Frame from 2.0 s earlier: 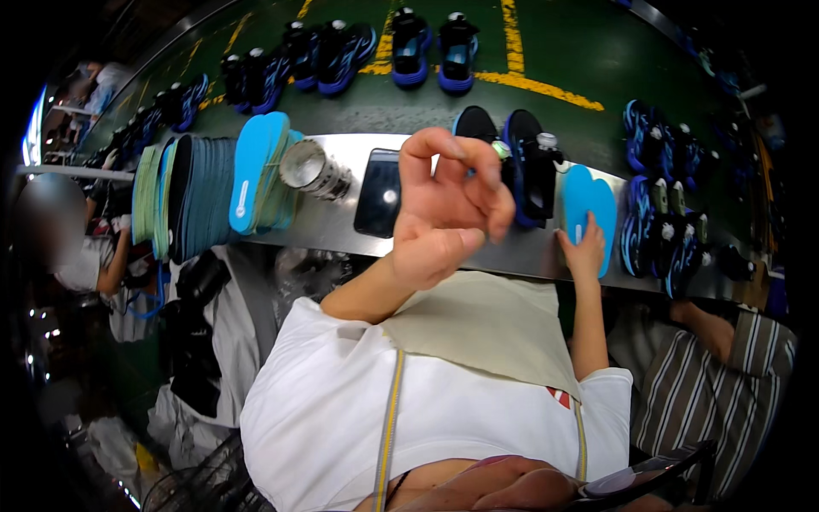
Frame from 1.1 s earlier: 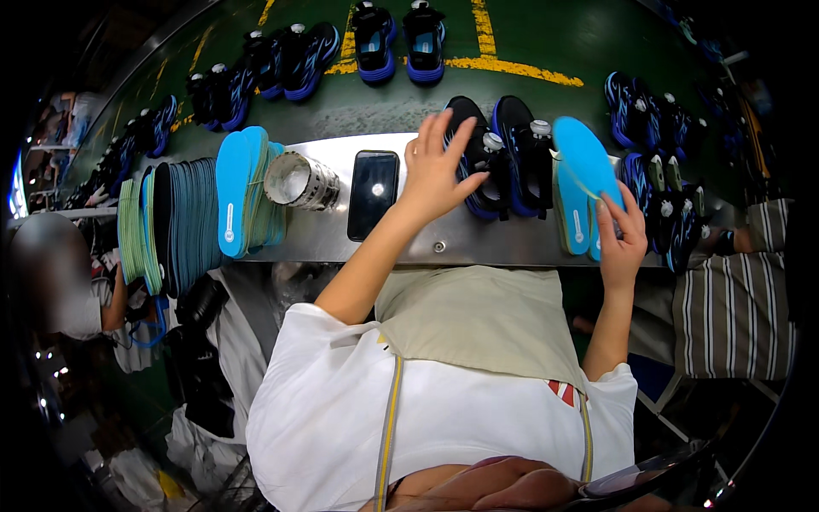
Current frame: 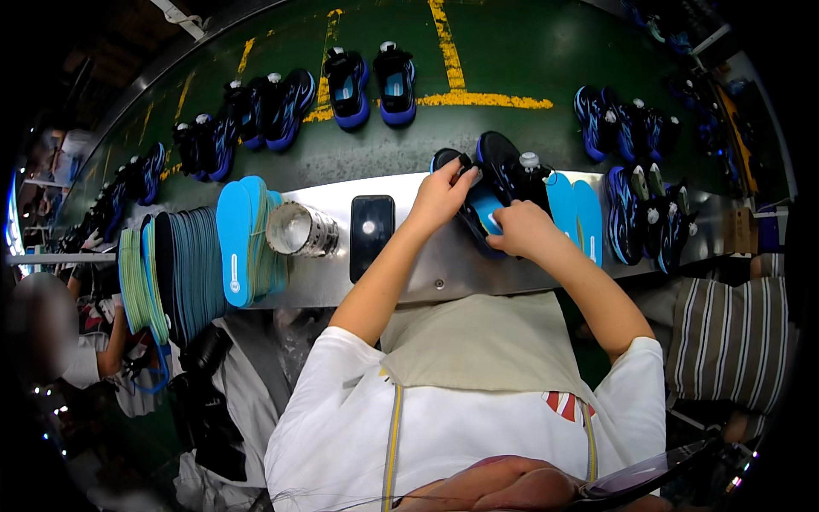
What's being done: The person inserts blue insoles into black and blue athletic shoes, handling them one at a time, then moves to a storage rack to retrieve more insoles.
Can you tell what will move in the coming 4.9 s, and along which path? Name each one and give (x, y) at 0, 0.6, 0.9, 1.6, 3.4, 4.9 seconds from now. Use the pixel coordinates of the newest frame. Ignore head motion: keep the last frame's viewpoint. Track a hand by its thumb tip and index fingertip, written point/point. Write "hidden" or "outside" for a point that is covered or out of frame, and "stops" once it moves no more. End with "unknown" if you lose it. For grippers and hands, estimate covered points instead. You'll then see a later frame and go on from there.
black and blue athletic shoe: (511, 177) (511, 177) (511, 177) (520, 186) (524, 210) (527, 207)
blue insole: (486, 211) hidden hidden (500, 227) hidden hidden
blue insole: (587, 220) (587, 220) (587, 220) (587, 220) (543, 228) hidden
left hand: (474, 174)/(462, 182) (476, 177)/(469, 178) (474, 170)/(464, 154) (482, 187)/(479, 172) (535, 165)/(523, 168) (538, 172)/(525, 172)
right hand: (498, 239)/(502, 227) (492, 228)/(493, 227) (495, 229)/(498, 227) (574, 227)/(572, 210) (539, 219)/(543, 219) (549, 218)/(549, 214)

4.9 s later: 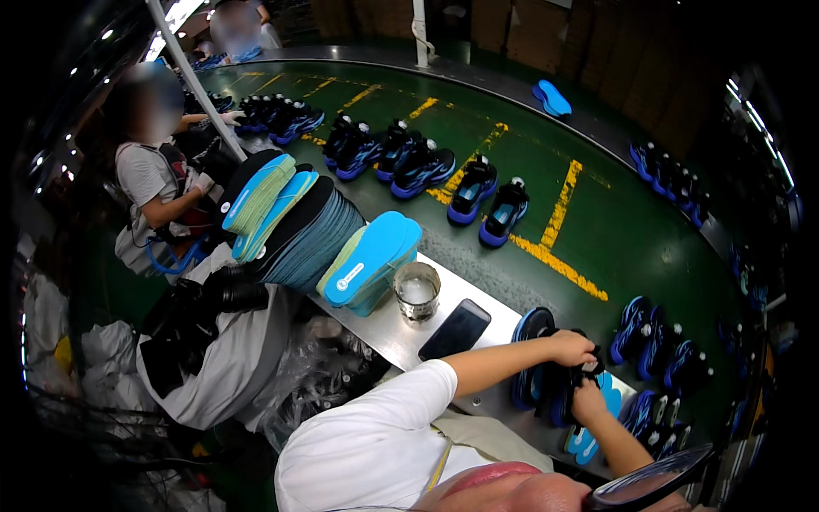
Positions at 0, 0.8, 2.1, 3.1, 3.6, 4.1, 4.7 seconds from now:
black and blue athletic shoe: (529, 357) (529, 357) (529, 357) (536, 366) (556, 258) stops
black and blue athletic shoe: (567, 381) (570, 385) (570, 398) (572, 375) (583, 283) stops
blue insole: hidden hidden hidden (540, 374) (559, 262) stops
left hand: (593, 360)/(584, 355) (595, 362)/(591, 353) (601, 381)/(608, 373) (548, 337)/(555, 326) (452, 290)/(449, 277) (482, 297)/(485, 274) (613, 362)/(635, 349)
right hand: (575, 399)/(577, 396) (576, 402)/(578, 398) (551, 415)/(567, 395) (551, 383)/(559, 387) (613, 293)/(619, 283) (581, 434)/(601, 424) (580, 428)/(598, 420)

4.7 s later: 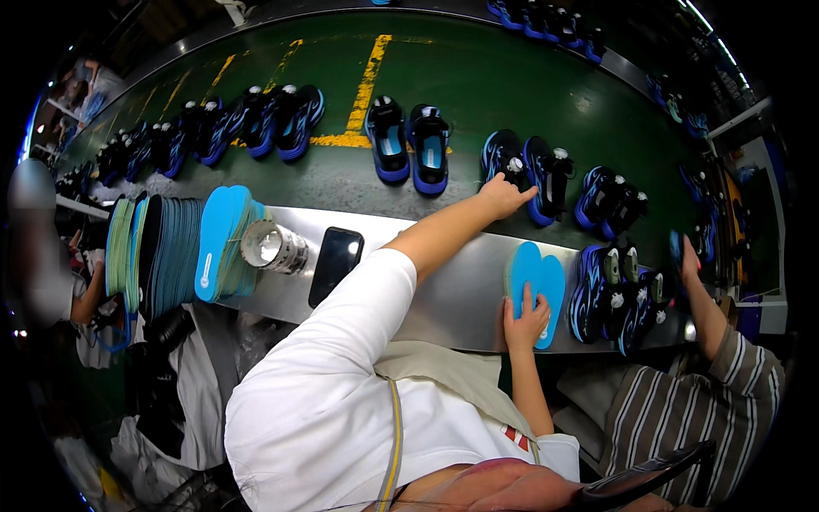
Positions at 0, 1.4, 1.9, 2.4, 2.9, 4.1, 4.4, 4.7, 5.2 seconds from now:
black and blue athletic shoe: (503, 164) (431, 259) (431, 273) (426, 270) (431, 271) (437, 274) (434, 284) (436, 286) (451, 283)
black and blue athletic shoe: (546, 179) (482, 264) (485, 255) stops
blue insole: (525, 282) (535, 285) (464, 296) (438, 280) (444, 276) hidden hidden (443, 304) (459, 310)
left hand: (515, 215)/(537, 191) (449, 282)/(463, 243) (439, 231)/(432, 230) (442, 238)/(428, 232) (446, 249)/(439, 231) (449, 243)/(449, 225) (446, 261)/(450, 238) (442, 260)/(444, 253) (421, 250)/(410, 252)
right hand: (511, 301)/(529, 285) (529, 300)/(551, 280) (488, 320)/(496, 316) (442, 296)/(453, 287) (455, 295)/(460, 293) (462, 294)/(457, 281) (432, 317)/(430, 278) (470, 316)/(469, 290) (552, 314)/(571, 303)

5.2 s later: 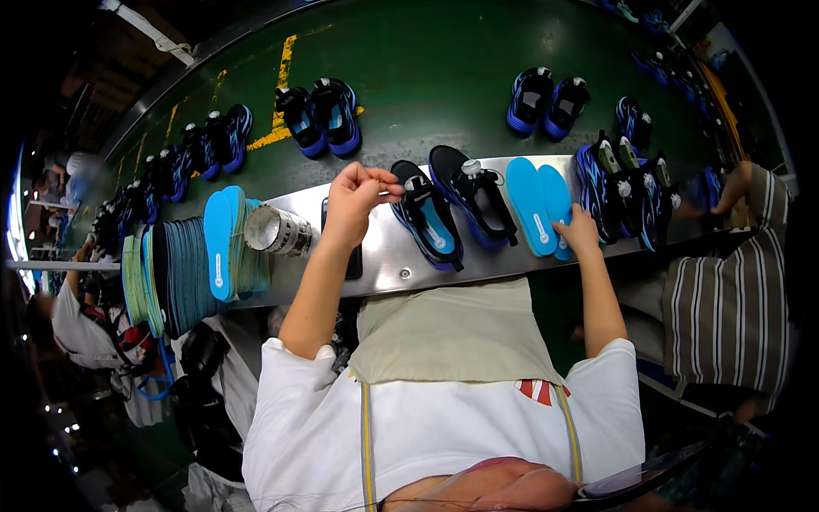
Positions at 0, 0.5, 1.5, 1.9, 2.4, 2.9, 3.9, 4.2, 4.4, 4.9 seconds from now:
black and blue athletic shoe: (473, 196) (485, 200) (496, 203) (487, 202) (499, 202) (497, 207) (499, 201) (512, 205) (513, 204) (522, 201)
blue insole: (555, 207) (582, 205) (497, 206) hidden hidden hidden hidden (515, 204) (516, 203) (524, 199)
left hand: (385, 184)/(374, 189) (479, 169)/(466, 152) (489, 166)/(477, 169) (492, 164)/(486, 163) (500, 168)/(490, 169) (499, 168)/(495, 159) (506, 212)/(512, 204) (487, 187)/(484, 169) (483, 187)/(485, 177) (498, 176)/(489, 170)
right hand: (556, 227)/(572, 211) (579, 207)/(590, 209) (506, 234)/(513, 226) (502, 218)/(502, 217) (520, 213)/(522, 208) (512, 209)/(504, 201) (491, 236)/(485, 220) (489, 239)/(493, 211) (488, 235)/(494, 217) (486, 229)/(492, 217)

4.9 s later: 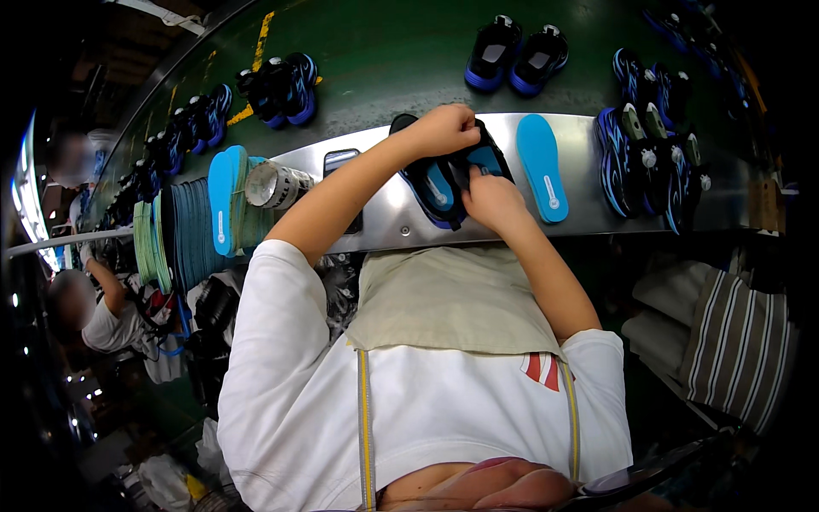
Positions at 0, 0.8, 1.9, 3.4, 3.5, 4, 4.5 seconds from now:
black and blue athletic shoe: (427, 174) (427, 174) (438, 173) (346, 59) stops
black and blue athletic shoe: (481, 163) (496, 154) (420, 135) (328, 65) (328, 65) (328, 65) hidden
blue insole: (436, 186) (436, 186) (438, 178) (299, 85) (299, 85) (299, 85) hidden
blue insole: (484, 160) (494, 155) hidden (328, 71) (328, 71) (328, 71) hidden
left hand: (478, 136)/(469, 130) (473, 118)/(469, 128) (429, 155)/(437, 127) (277, 161)/(260, 151) (226, 179)/(202, 169) (448, 366)/(496, 474) unknown
right hand: (468, 192)/(477, 180) (471, 190)/(477, 179) (456, 187)/(477, 170) (579, 104)/(580, 75) (557, 128)/(557, 102) (519, 200)/(527, 177) (521, 223)/(531, 199)

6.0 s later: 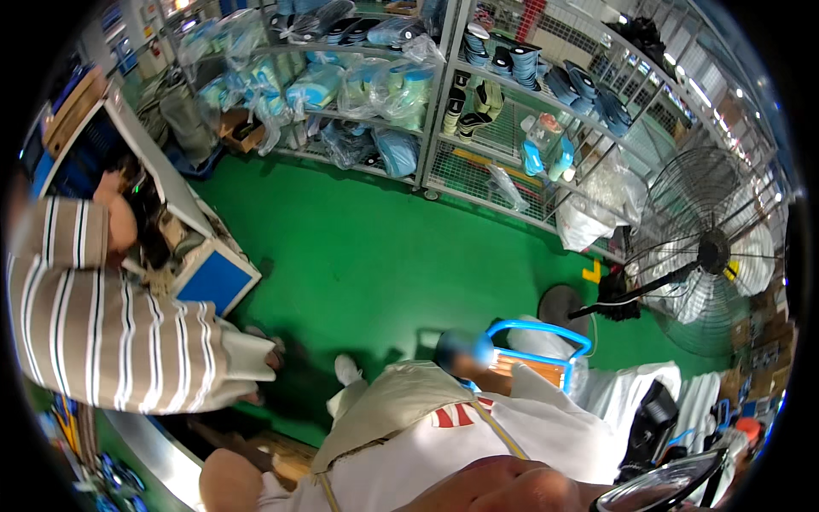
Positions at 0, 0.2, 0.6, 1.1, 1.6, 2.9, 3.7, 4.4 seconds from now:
clear plastic bag of insoles: (315, 87) (315, 87) (315, 87) (315, 87) (300, 90) (284, 66) (302, 86) (283, 88)
right hand: (451, 364)/(453, 355) (444, 343)/(447, 338) (389, 283)/(394, 284) (372, 144)/(375, 147) (309, 119)/(318, 111) (295, 72)/(298, 72) (315, 67)/(318, 64) (298, 78)/(301, 78)

